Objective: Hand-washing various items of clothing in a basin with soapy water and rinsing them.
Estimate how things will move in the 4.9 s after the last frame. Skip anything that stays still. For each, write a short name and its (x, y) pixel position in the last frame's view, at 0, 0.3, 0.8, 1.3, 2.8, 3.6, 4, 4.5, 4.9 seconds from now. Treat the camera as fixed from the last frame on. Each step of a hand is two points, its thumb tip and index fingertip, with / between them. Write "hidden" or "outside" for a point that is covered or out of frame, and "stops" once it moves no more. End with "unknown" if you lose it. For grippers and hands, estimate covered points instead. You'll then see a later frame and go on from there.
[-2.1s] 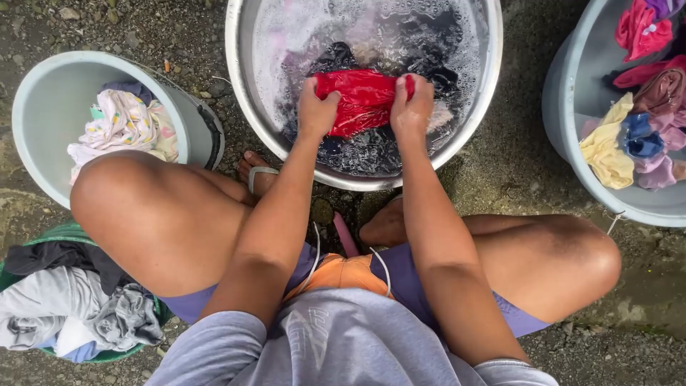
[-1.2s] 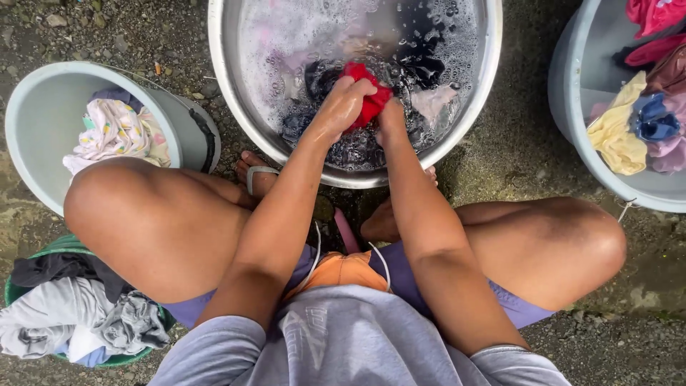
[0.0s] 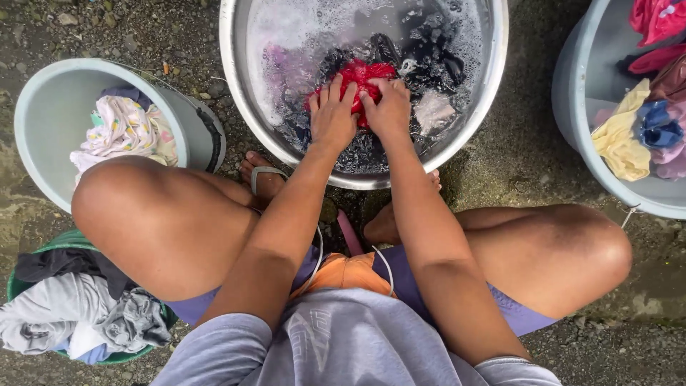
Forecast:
red garment: (357, 86) (357, 88) (364, 114) (411, 73) hidden (670, 79) stops
black garment: hidden hidden hidden hidden hidden hidden (331, 99) (374, 102) (342, 116)
left hand: (355, 115)/(352, 85) (338, 122)/(347, 87) (375, 128)/(357, 94) (390, 119)/(388, 90) (399, 141)/(403, 140) (368, 113)/(382, 86) (339, 141)/(345, 131) (391, 64)/(385, 74) (337, 81)/(337, 91)
right hand: (362, 94)/(369, 85) (363, 108)/(370, 103) (366, 100)/(363, 100) (477, 69)/(470, 66) (313, 183)/(332, 183) (537, 99)/(551, 75) (415, 122)/(424, 106) (397, 85)/(365, 95) (318, 110)/(335, 116)

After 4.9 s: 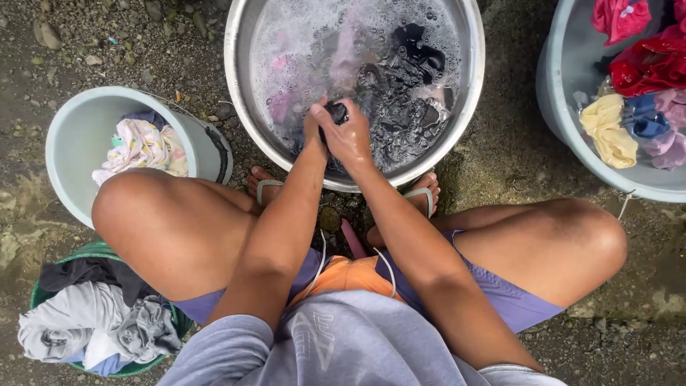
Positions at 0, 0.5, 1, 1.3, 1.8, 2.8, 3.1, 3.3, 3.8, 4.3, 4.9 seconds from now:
black garment: (334, 116) (345, 114) (337, 101) (345, 116) (361, 102) (349, 107) (346, 76) (345, 82) (370, 81) (349, 78) (345, 120)
left hand: (327, 83)/(329, 96) (299, 73)/(317, 103) (328, 119)/(316, 111) (337, 132)/(326, 110) (357, 95)/(358, 88) (346, 78)/(336, 91) (319, 45)/(350, 40) (316, 52)/(326, 57) (293, 62)/(308, 59) (346, 111)/(347, 108) (352, 127)/(347, 132)
right hand: (311, 109)/(327, 115) (367, 80)/(374, 96) (340, 109)/(342, 95) (354, 150)/(362, 149) (367, 91)/(381, 93) (350, 73)/(359, 85) (370, 72)/(365, 92) (385, 43)/(393, 77) (449, 15)/(425, 41) (367, 106)/(366, 91) (361, 107)/(365, 114)

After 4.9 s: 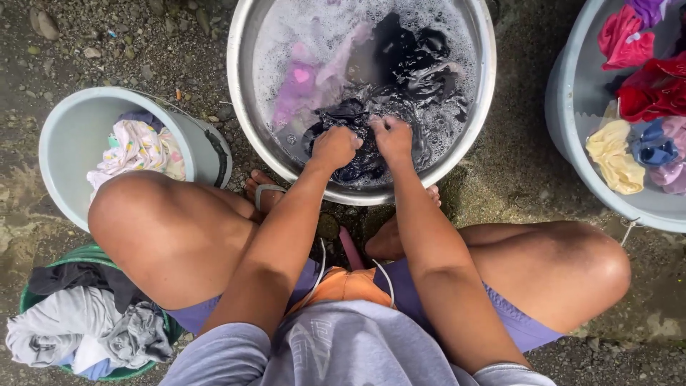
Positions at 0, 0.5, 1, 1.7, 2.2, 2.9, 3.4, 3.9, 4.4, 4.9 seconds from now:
black garment: (354, 134) (371, 142) (407, 140) (414, 111) (362, 104) (379, 117) (327, 135) (364, 115) (361, 133) (362, 115)
left hand: (361, 143)/(355, 148) (379, 109)/(375, 116) (404, 137)/(398, 134) (380, 135)/(384, 131) (329, 99)/(308, 90) (371, 114)/(368, 109) (344, 105)/(348, 104) (337, 100)/(331, 97) (347, 142)/(347, 131) (346, 92)/(355, 104)
right hand: (371, 122)/(374, 128) (385, 123)/(386, 118) (407, 89)/(401, 81) (497, 104)/(470, 71) (397, 108)/(402, 92) (401, 93)/(402, 102) (301, 136)/(321, 136) (398, 101)/(417, 82) (367, 145)/(374, 147) (371, 89)/(373, 88)

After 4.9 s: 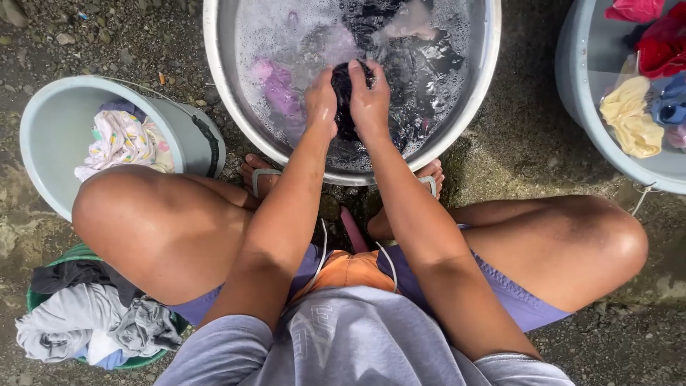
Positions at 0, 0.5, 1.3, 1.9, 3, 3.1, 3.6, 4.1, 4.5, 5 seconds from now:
black garment: (347, 92) (358, 106) (351, 105) (336, 88) (325, 83) (329, 86) (351, 63) (359, 55) (341, 69) (343, 75)
left hand: (328, 68)/(340, 80) (351, 61)/(370, 88) (339, 127)/(325, 112) (328, 80)/(326, 95) (332, 109)/(316, 103) (328, 119)/(323, 130) (349, 37)/(335, 56) (289, 35)/(248, 54) (301, 50)/(278, 30) (349, 109)/(326, 70)
right hand: (354, 63)/(357, 62) (367, 60)/(387, 59) (365, 116)/(368, 112) (329, 82)/(339, 83) (338, 110)/(347, 96) (349, 106)/(353, 100) (371, 51)/(356, 49) outside/(480, 40) (383, 24)/(385, 25) (362, 99)/(362, 80)

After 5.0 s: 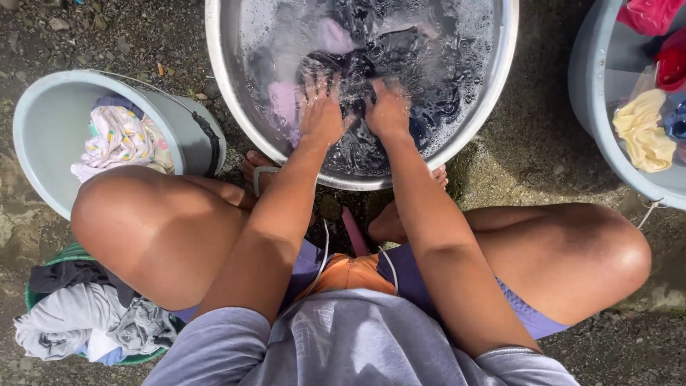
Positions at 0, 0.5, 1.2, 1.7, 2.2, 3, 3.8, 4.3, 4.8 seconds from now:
black garment: (352, 77) (357, 98) (410, 88) (411, 99) (370, 68) (344, 92) (418, 78) (330, 104) (356, 81)
left hand: (357, 113)/(334, 71) (350, 125)/(342, 112) (366, 101)/(384, 84) (386, 107)/(408, 118) (388, 70)/(374, 24) (356, 120)/(351, 117) (418, 79)/(410, 85) (328, 61)/(351, 81) (324, 79)/(317, 73)
right hand: (370, 103)/(370, 83) (369, 101)/(363, 97) (465, 51)/(466, 82) (443, 75)/(503, 21) (407, 39)/(409, 20) (366, 129)/(368, 124) (439, 56)/(383, 69) (307, 100)/(330, 110) (369, 78)/(384, 54)

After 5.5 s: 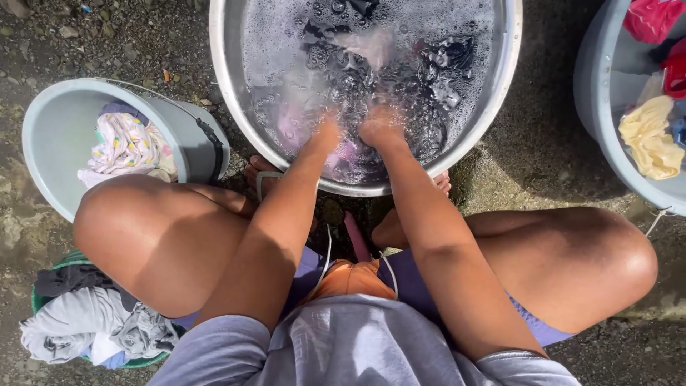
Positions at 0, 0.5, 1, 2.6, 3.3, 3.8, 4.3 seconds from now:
black garment: (354, 116) (368, 84) (398, 102) (392, 124) (353, 95) (356, 119) (411, 77)
left hand: (334, 137)/(322, 125) (360, 73)/(373, 52) (373, 104)/(372, 94) (355, 98)/(319, 100) (343, 131)/(354, 91) (360, 134)/(359, 102) (378, 116)/(373, 98)
right hand: (354, 119)/(371, 110) (397, 61)/(374, 63) (423, 59)/(450, 83) (443, 101)/(467, 104) (365, 119)/(357, 107) (369, 119)/(368, 117) (531, 37)/(541, 58)

